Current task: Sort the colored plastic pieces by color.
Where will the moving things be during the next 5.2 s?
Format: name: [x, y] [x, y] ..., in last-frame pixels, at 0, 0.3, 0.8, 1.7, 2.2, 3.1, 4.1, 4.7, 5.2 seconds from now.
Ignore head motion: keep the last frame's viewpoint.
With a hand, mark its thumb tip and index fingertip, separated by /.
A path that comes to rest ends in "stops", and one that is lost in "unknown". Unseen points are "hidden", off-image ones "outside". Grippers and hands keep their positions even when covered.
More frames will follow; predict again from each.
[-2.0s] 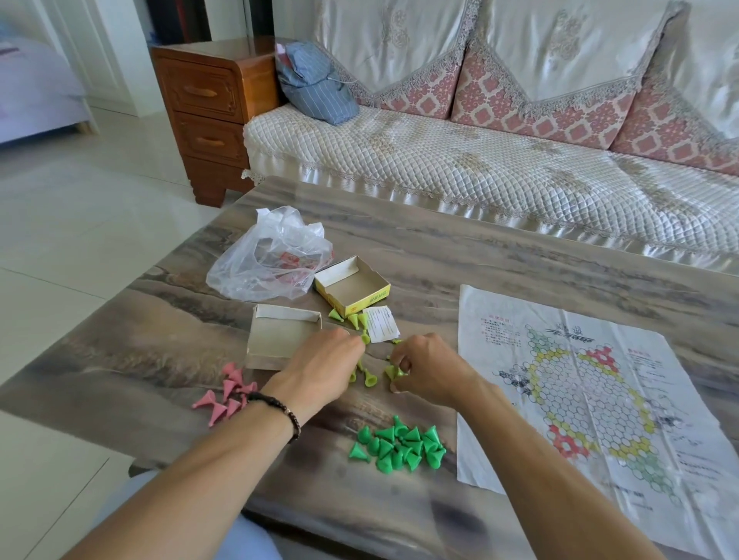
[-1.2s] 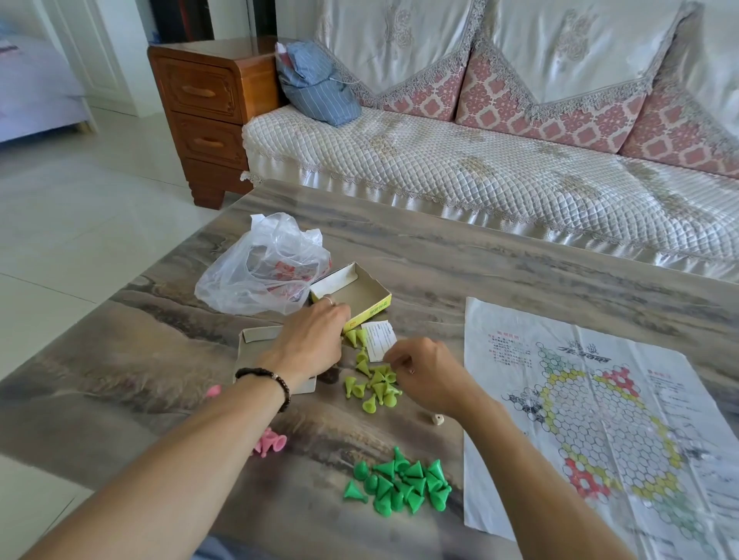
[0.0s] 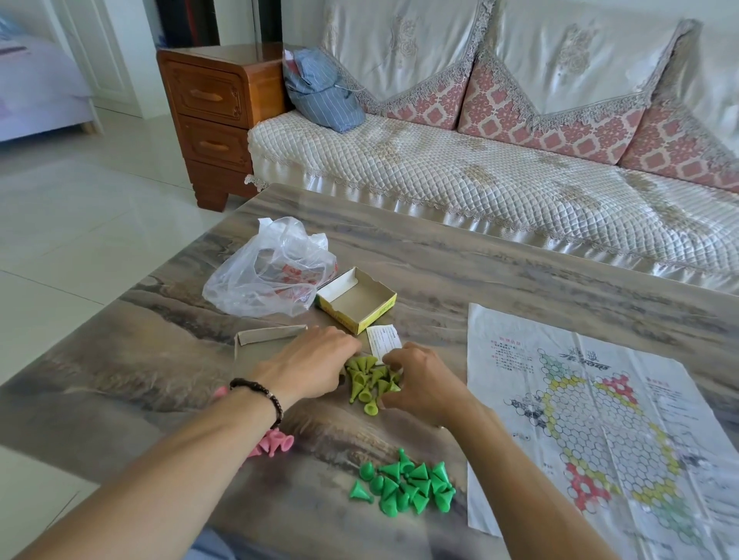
bunch of pink plastic cones: [269, 441] [269, 441] [247, 431] [264, 424] [247, 411] hidden [445, 411] [564, 454] [575, 488]
white cardboard box tray: [263, 344] [263, 344] [263, 344] [282, 352] [293, 347] stops
left hand: [325, 356]/[348, 358] [346, 368]/[362, 333] [212, 460]/[224, 410] [241, 430]/[247, 402] [222, 409]/[218, 405] [220, 393]/[199, 415] [464, 401]/[428, 438] [573, 429]/[555, 461] [562, 436]/[551, 405]
right hand: [378, 397]/[383, 358] [373, 392]/[381, 349] [255, 468]/[270, 407] [227, 459]/[251, 399] [237, 417]/[250, 411] [260, 396]/[274, 412] [539, 401]/[537, 440] [599, 444]/[607, 480] [639, 468]/[640, 499]

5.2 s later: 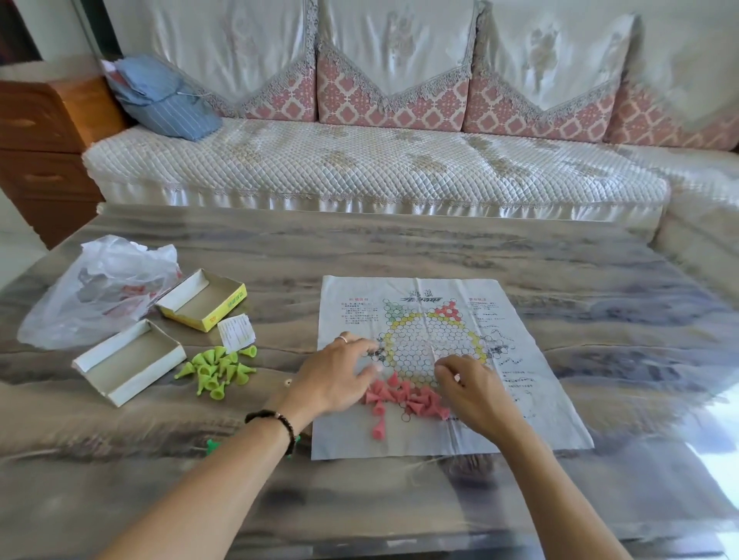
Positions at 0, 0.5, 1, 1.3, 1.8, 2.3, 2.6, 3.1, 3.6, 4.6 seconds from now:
bunch of green plastic cones: [212, 445] [212, 445] [212, 445] [212, 445] [212, 445] [212, 445] [238, 453] [243, 447] hidden hidden
left hand: [383, 361]/[380, 340] [402, 433]/[411, 354] [386, 438]/[392, 386] [386, 426]/[400, 379] [367, 422]/[390, 385] [351, 402]/[346, 364] [235, 461]/[239, 394] [231, 442]/[231, 426] [220, 424]/[203, 430] [209, 400]/[194, 426]
right hand: [442, 367]/[444, 389] [422, 406]/[419, 371] [401, 426]/[397, 377] [429, 411]/[414, 379] [420, 422]/[406, 385] [373, 408]/[377, 363] [274, 448]/[286, 400] [248, 469]/[261, 412] [232, 425]/[249, 436] [236, 407]/[256, 422]

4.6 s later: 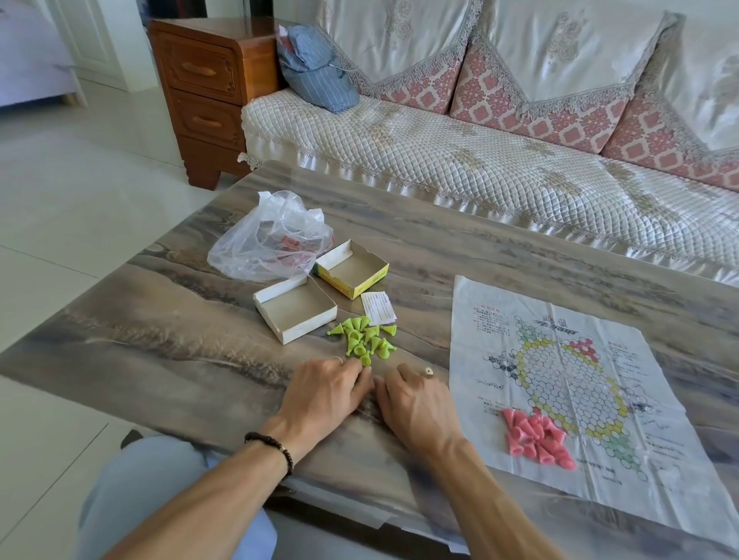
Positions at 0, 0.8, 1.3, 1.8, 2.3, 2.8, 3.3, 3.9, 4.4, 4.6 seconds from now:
bunch of green plastic cones: hidden [454, 339] [530, 295] [531, 319] [521, 322] stops
left hand: [367, 365]/[347, 384] [429, 328]/[406, 349] [513, 282]/[497, 304] [519, 277]/[523, 294] [504, 341]/[510, 299] [517, 333]/[520, 294] [456, 323]/[448, 291] [367, 363]/[367, 305] [349, 357]/[356, 314] [360, 351]/[366, 323]
right hand: [382, 378]/[397, 398] [486, 306]/[503, 339] [542, 282]/[555, 303] [556, 287]/[533, 296] [525, 347]/[543, 304] [524, 336]/[537, 300] [479, 323]/[492, 296] [372, 356]/[385, 313] [352, 356]/[365, 307] [359, 357]/[360, 320]

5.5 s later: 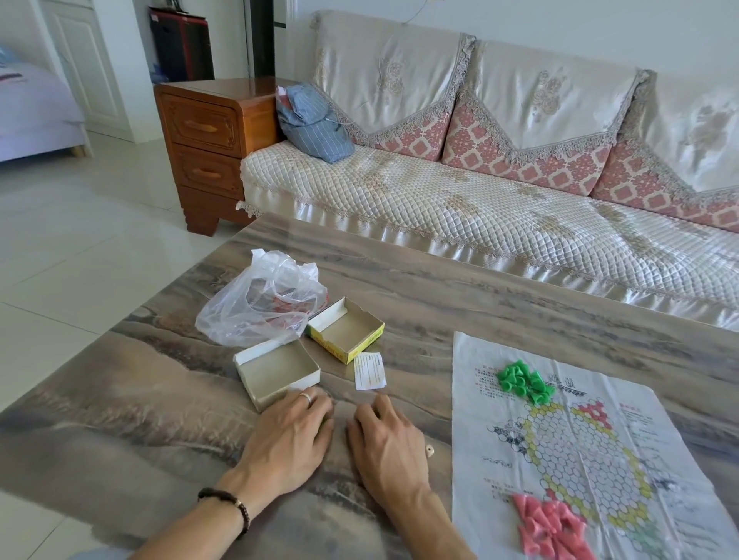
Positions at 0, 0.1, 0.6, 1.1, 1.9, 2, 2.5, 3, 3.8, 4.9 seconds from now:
bunch of yellow-green plastic cones: hidden hidden hidden [342, 425] [365, 442] [368, 438] [381, 445] [507, 450] [702, 485] [683, 492]
left hand: [332, 416]/[325, 421] [332, 414]/[317, 427] [324, 423]/[309, 440] [331, 397]/[306, 427] [315, 408]/[295, 430] [314, 405]/[295, 427] [307, 413]/[288, 441] [476, 427]/[461, 453] [668, 451]/[658, 473] [648, 501]/[647, 447]
right hand: [355, 419]/[367, 433] [354, 421]/[368, 439] [359, 420]/[372, 447] [362, 421]/[376, 448] [358, 428]/[372, 450] [360, 426]/[373, 449] [374, 427]/[392, 457] [531, 432]/[554, 487] [710, 473]/outside [732, 496]/[730, 476]

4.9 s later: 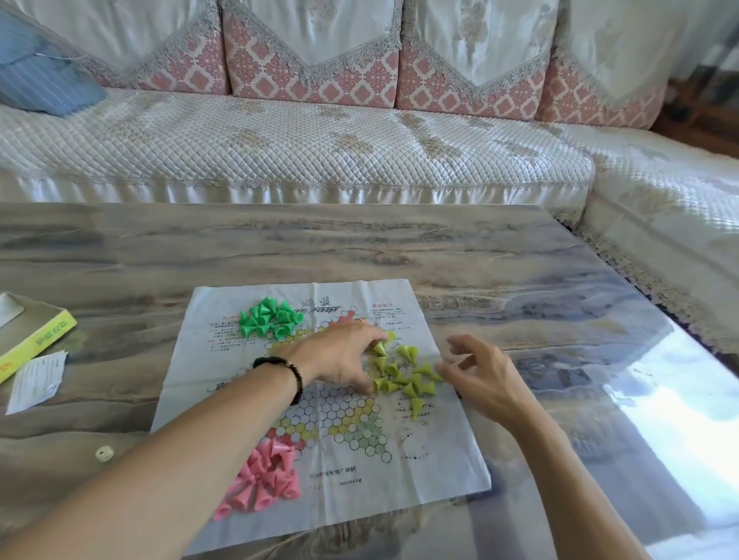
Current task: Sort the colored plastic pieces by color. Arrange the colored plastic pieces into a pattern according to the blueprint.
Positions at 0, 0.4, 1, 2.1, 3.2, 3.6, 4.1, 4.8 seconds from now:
pink plastic cone: hidden hidden hidden [262, 438] [259, 410] [252, 416] stops
pink plastic cone: hidden hidden hidden hidden hidden hidden [280, 440] [274, 417]
left hand: [377, 394]/[386, 340] [386, 388]/[387, 307] [391, 382]/[394, 330] [184, 523]/[200, 435] [186, 524]/[200, 430] [183, 526]/[199, 431] [185, 527]/[198, 433] [180, 532]/[196, 434]
right hand: [435, 359]/[443, 340] [406, 401]/[430, 347] [403, 370]/[423, 333] [282, 432]/[278, 436] [267, 406]/[264, 404] [275, 403]/[274, 389] [289, 423]/[285, 427] [280, 418]/[276, 421]

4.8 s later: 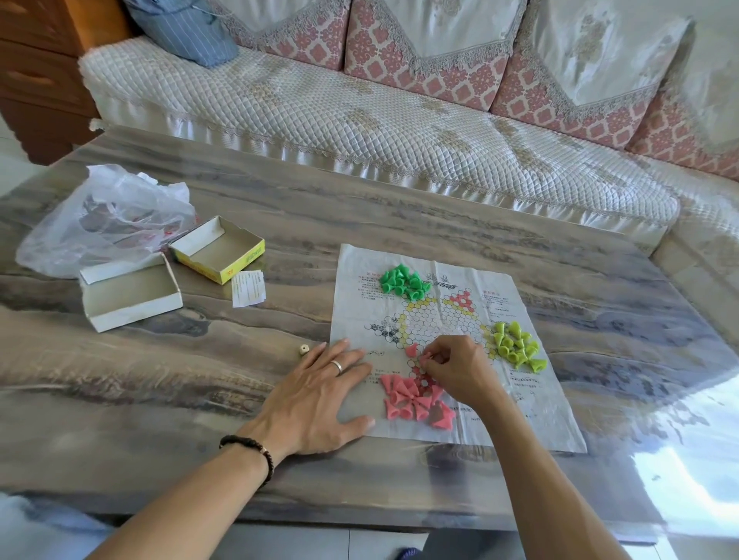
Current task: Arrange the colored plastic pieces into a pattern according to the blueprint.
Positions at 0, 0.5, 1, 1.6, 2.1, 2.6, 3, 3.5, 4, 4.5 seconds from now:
pink plastic cone: hidden [438, 386] [453, 380] [434, 366] stops
pink plastic cone: hidden hidden [445, 413] [445, 413] [445, 413] [446, 413] [453, 374] [444, 373] stops
pink plastic cone: [442, 424] [442, 424] [442, 424] [442, 424] [442, 424] [442, 424] [442, 424] [442, 424] [442, 424] [467, 410]
right hand: [425, 359]/[422, 360] [442, 375]/[442, 376] [459, 373]/[459, 371] [434, 366]/[434, 366] [448, 391]/[453, 399] [448, 409]/[445, 409] [449, 372]/[448, 367] [440, 374]/[441, 370] [455, 419]/[442, 410] [461, 412]/[463, 400]

